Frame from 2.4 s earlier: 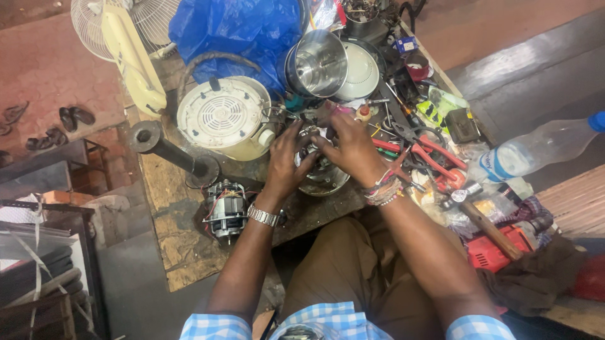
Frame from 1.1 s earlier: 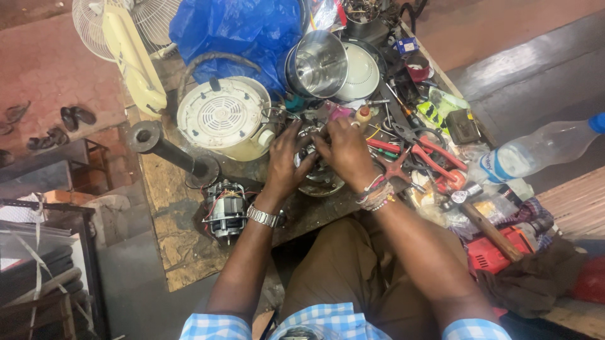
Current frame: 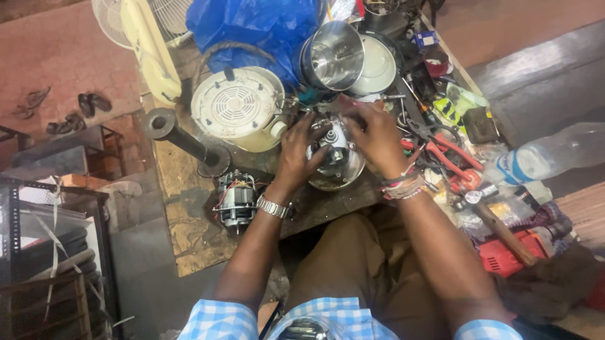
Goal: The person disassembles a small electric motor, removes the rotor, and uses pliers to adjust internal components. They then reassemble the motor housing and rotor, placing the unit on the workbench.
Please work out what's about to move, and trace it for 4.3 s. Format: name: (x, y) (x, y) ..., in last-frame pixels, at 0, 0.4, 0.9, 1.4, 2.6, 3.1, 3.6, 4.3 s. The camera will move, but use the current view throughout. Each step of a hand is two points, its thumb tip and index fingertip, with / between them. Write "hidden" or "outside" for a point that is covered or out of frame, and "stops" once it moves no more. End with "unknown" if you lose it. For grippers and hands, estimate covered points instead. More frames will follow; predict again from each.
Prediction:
right hand: (345, 120)/(348, 114) (333, 133)/(337, 124) (332, 135)/(341, 125) (331, 134)/(341, 124) (329, 134)/(341, 115) (332, 135)/(339, 126) (329, 131)/(342, 123) (331, 136)/(340, 124)

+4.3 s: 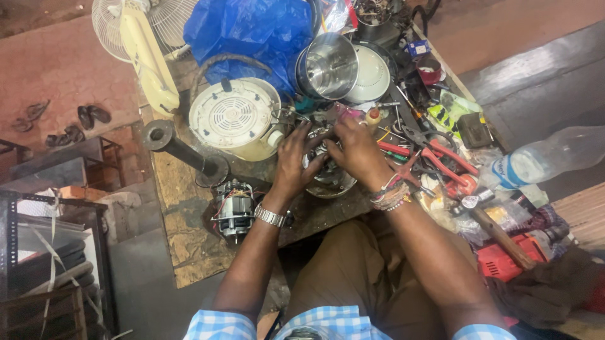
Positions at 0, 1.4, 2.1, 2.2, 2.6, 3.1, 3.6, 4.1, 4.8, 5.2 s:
grey motor with mounting bracket and loose wires: (320, 153) (321, 153) (320, 152) (324, 152) (328, 152) (323, 152) (328, 149) (322, 150) (321, 120) (338, 139)
left hand: (322, 159)/(306, 124) (322, 159)/(308, 125) (322, 157)/(309, 125) (323, 157)/(310, 126) (324, 158)/(307, 124) (324, 158)/(298, 119) (322, 177)/(306, 158) (335, 174)/(295, 134) (332, 131)/(302, 103) (343, 138)/(315, 115)
right hand: (327, 144)/(335, 133) (328, 145)/(337, 134) (327, 143)/(337, 134) (330, 140)/(334, 132) (351, 145)/(341, 143) (329, 147)/(335, 140) (370, 149)/(377, 131) (362, 183)/(365, 172) (356, 176)/(367, 153) (351, 178)/(369, 137)

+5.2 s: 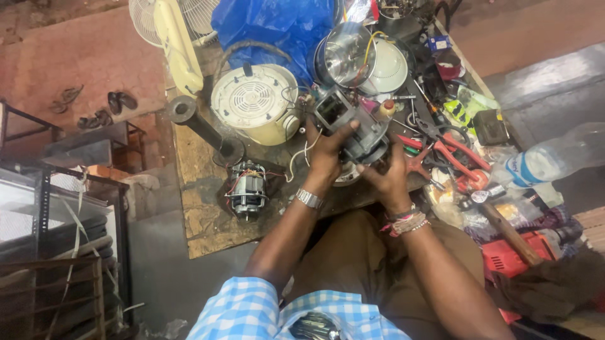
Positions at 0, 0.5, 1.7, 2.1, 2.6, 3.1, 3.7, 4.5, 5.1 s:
left hand: (355, 125)/(329, 102) (357, 132)/(335, 107) (357, 136)/(337, 112) (358, 136)/(337, 110) (357, 136)/(335, 109) (362, 139)/(336, 103) (367, 142)/(327, 97) (365, 143)/(326, 98) (359, 139)/(334, 103)
right hand: (361, 166)/(382, 127) (375, 159)/(393, 126) (376, 160)/(399, 127) (375, 158)/(401, 127) (372, 160)/(400, 126) (374, 164)/(389, 133) (382, 166)/(392, 135) (383, 165)/(389, 137) (372, 163)/(386, 133)

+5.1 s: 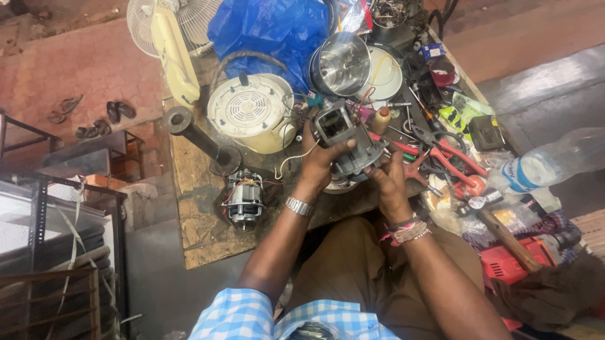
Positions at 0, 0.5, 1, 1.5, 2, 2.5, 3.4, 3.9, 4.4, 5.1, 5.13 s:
grey motor with mounting bracket and loose wires: (346, 138) (334, 129) (330, 135) (332, 141) (337, 148) (343, 147) (341, 148) stops
left hand: (353, 144)/(327, 109) (351, 143)/(301, 94) (346, 149)/(296, 111) (349, 158)/(303, 115) (347, 208)/(326, 178) (336, 134)/(332, 122) (339, 138)/(332, 120) (333, 139)/(332, 134) (333, 128)/(328, 127) stops
right hand: (367, 168)/(380, 138) (385, 157)/(414, 129) (399, 155)/(433, 130) (391, 158)/(419, 127) (401, 159)/(408, 143) (450, 142)/(455, 135) (440, 163)/(454, 138) (405, 162)/(425, 140) (376, 177)/(381, 152) stops

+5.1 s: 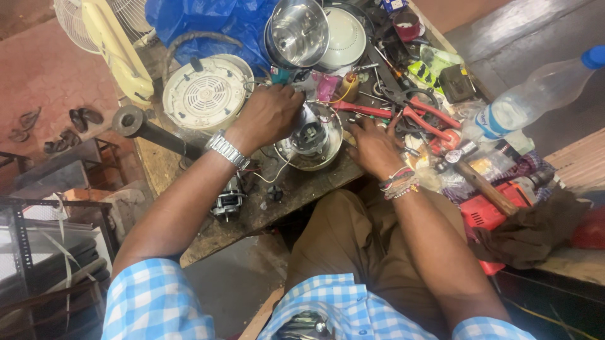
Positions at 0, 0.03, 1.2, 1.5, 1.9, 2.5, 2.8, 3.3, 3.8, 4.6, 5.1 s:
left hand: (295, 110)/(290, 105) (295, 110)/(290, 106) (298, 114)/(291, 104) (296, 110)/(288, 108) (297, 112)/(290, 107) (295, 109)/(287, 110) (297, 106)/(289, 101) (295, 110)/(286, 109) (294, 112)/(284, 116) (294, 106)/(284, 113) (306, 115)/(313, 136)
right hand: (351, 154)/(350, 128) (351, 154)/(350, 128) (351, 156)/(349, 131) (350, 157)/(350, 132) (351, 157)/(349, 132) (350, 159)/(348, 136) (351, 160)/(349, 137) (352, 162)/(349, 140) (351, 163)/(347, 141) (351, 164)/(344, 141) (338, 141)/(339, 126)

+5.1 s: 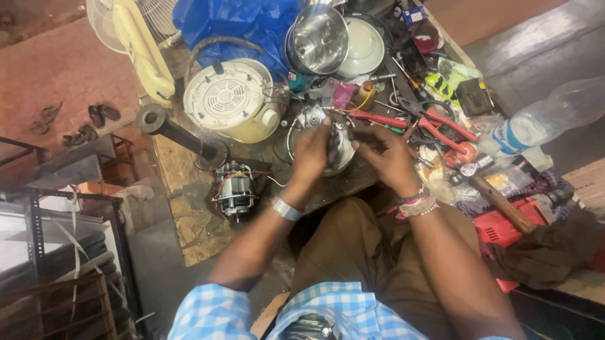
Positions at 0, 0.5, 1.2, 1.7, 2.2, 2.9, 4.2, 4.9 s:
small silver motor with red wires: (234, 191) (234, 191) (234, 191) (238, 189) (245, 189) (247, 197) stops
left hand: (325, 120)/(331, 141) (330, 140)/(340, 160) (318, 185)/(308, 182) (252, 182)/(216, 170) (261, 204)/(230, 172) (262, 215)/(240, 180) stops
right hand: (355, 147)/(356, 132) (349, 153)/(347, 144) (362, 149)/(359, 140) (356, 155)/(356, 144) (323, 190)/(321, 179) (274, 188)/(273, 180) (261, 183)/(272, 181) (261, 183)/(274, 185)

